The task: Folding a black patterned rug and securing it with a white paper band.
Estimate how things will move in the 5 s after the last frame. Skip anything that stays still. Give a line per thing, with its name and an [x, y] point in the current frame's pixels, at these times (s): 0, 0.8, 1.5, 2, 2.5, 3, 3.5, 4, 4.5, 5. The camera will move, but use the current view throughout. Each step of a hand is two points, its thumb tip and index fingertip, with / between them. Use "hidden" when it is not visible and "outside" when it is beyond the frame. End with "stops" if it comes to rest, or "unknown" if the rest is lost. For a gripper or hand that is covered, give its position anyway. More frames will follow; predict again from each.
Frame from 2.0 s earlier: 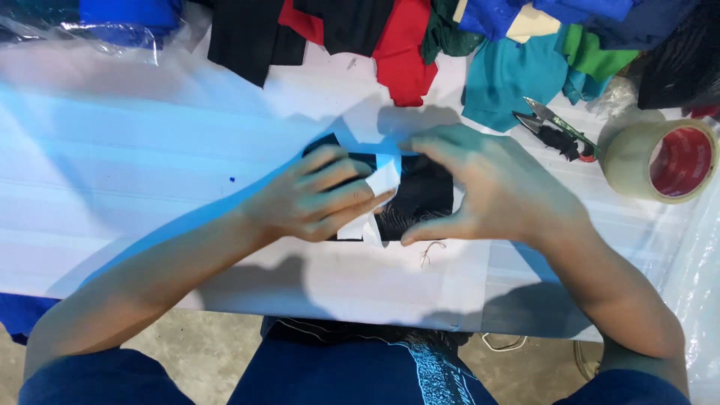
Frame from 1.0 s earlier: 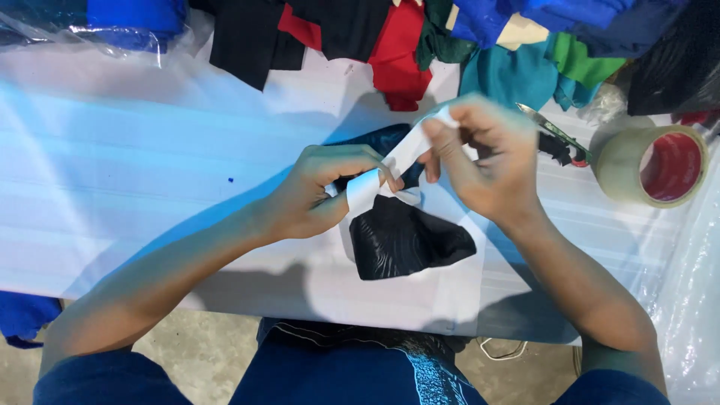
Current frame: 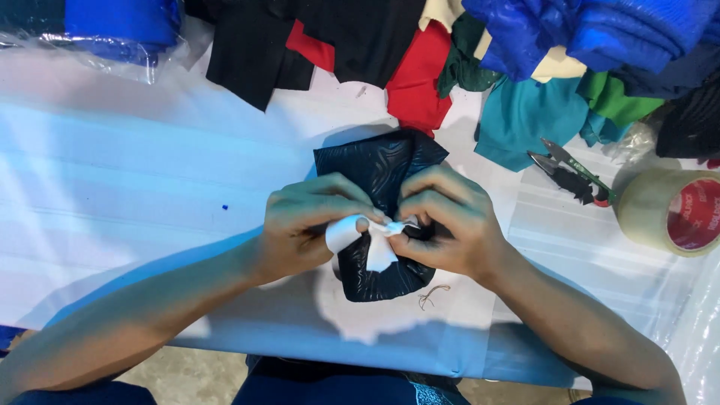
black patterned fabric roll: [380, 208] [387, 211] [397, 217] [410, 216] [416, 215] [416, 215] [410, 187] [424, 203] [419, 210] [418, 197]
white paper band: [375, 232] [376, 228] [386, 228] [394, 218] [398, 215] [397, 211] [408, 185] [434, 203] [435, 200] [420, 170]
left hand: [369, 212]/[381, 213] [369, 228]/[378, 224] [369, 224]/[367, 230] [366, 236]/[368, 238] [399, 158]/[384, 138] [388, 175]/[411, 132] [369, 128]/[392, 104] [425, 208]/[423, 201] [415, 214]/[411, 209] [412, 176]/[417, 176]
right hand: [384, 218]/[397, 218] [392, 213]/[388, 218] [427, 179]/[467, 192] [468, 124]/[499, 174] [426, 205]/[454, 201] [424, 195]/[455, 200] [438, 172]/[464, 178] [465, 239]/[444, 193] [420, 196]/[424, 164] [470, 167]/[465, 159]

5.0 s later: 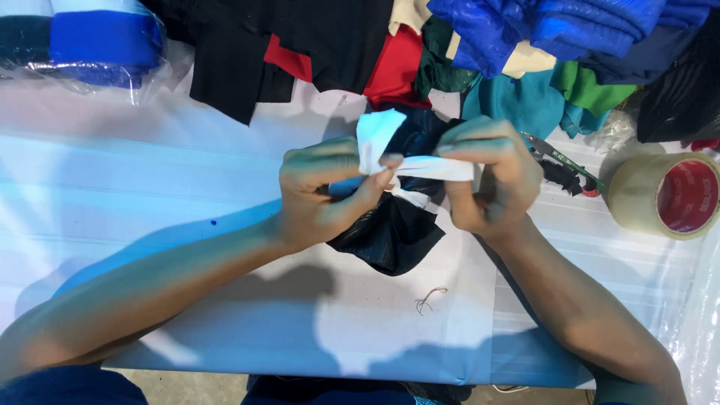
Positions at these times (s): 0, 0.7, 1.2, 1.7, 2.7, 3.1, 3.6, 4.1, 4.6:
black patterned fabric roll: [399, 194] [399, 189] [401, 189] [416, 191] [420, 199] [424, 198] [429, 170] [443, 148] [464, 164]
white paper band: [399, 166] [382, 158] [393, 199] [405, 210] [406, 200] [411, 195] [427, 181] [421, 155] [435, 174]
left hand: [391, 172]/[396, 172] [395, 163]/[391, 172] [405, 207]/[401, 199] [410, 219]/[403, 226] [405, 225]/[384, 231] [391, 277]/[387, 245] [343, 173]/[339, 146] [355, 155]/[357, 97] [419, 228]/[409, 138]
right hand: [448, 159]/[443, 153] [399, 188]/[395, 189] [402, 197]/[409, 155] [411, 203]/[413, 178] [445, 157]/[439, 167] [451, 140]/[445, 144] [532, 179]/[516, 73] [464, 168]/[555, 104] [494, 176]/[576, 123]

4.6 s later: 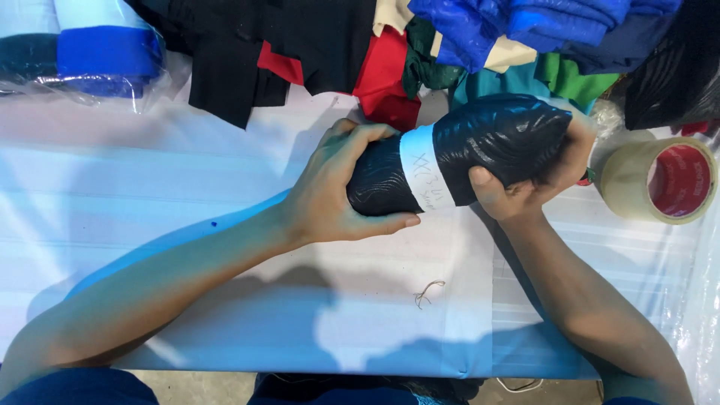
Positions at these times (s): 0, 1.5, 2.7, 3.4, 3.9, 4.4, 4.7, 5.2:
black patterned fabric roll: [452, 158] [439, 183] [419, 172] [410, 176] [415, 166] [404, 131] [403, 128] [414, 135]
white paper band: [425, 169] [435, 186] hidden [413, 181] [405, 171] [391, 154] [391, 147] [393, 167]
left hand: [411, 221]/[397, 134] [337, 180]/[370, 177] [384, 232]/[386, 128] [378, 214]/[376, 123] [374, 204]/[376, 112] [384, 204]/[353, 110] [381, 201]/[349, 108] [389, 212]/[351, 162]
right hand: [483, 169]/[558, 113] [530, 113]/[505, 138] [371, 247]/[357, 184] [390, 173]/[385, 151] [430, 236]/[440, 141] [430, 163]/[441, 156] [437, 154]/[443, 146] [421, 193]/[429, 168]

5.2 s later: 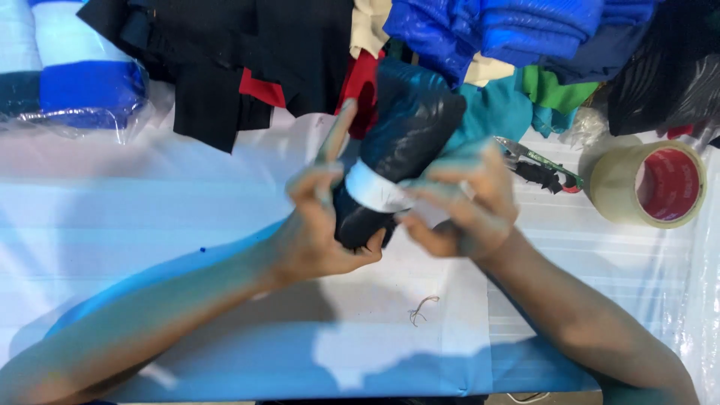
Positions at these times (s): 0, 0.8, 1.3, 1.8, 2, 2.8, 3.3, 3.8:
black patterned fabric roll: [394, 158] [404, 161] [372, 145] [380, 146] [373, 147] [231, 204] [140, 200] [140, 200]
white paper band: [376, 189] [375, 194] [359, 161] [371, 154] [371, 153] [244, 240] [142, 198] [142, 198]
left hand: [377, 231]/[336, 185] [388, 223]/[357, 198] [345, 216]/[321, 117] [356, 214]/[335, 120] [338, 211]/[324, 132] [269, 252]/[253, 163] [281, 220]/[321, 159] [413, 209]/[393, 209]
right hand: [406, 213]/[413, 187] [421, 205]/[434, 199] [409, 171]/[413, 167] [418, 152]/[426, 160] [428, 151]/[432, 161] [445, 165]/[428, 158] [437, 164]/[417, 165] [457, 129]/[477, 150]

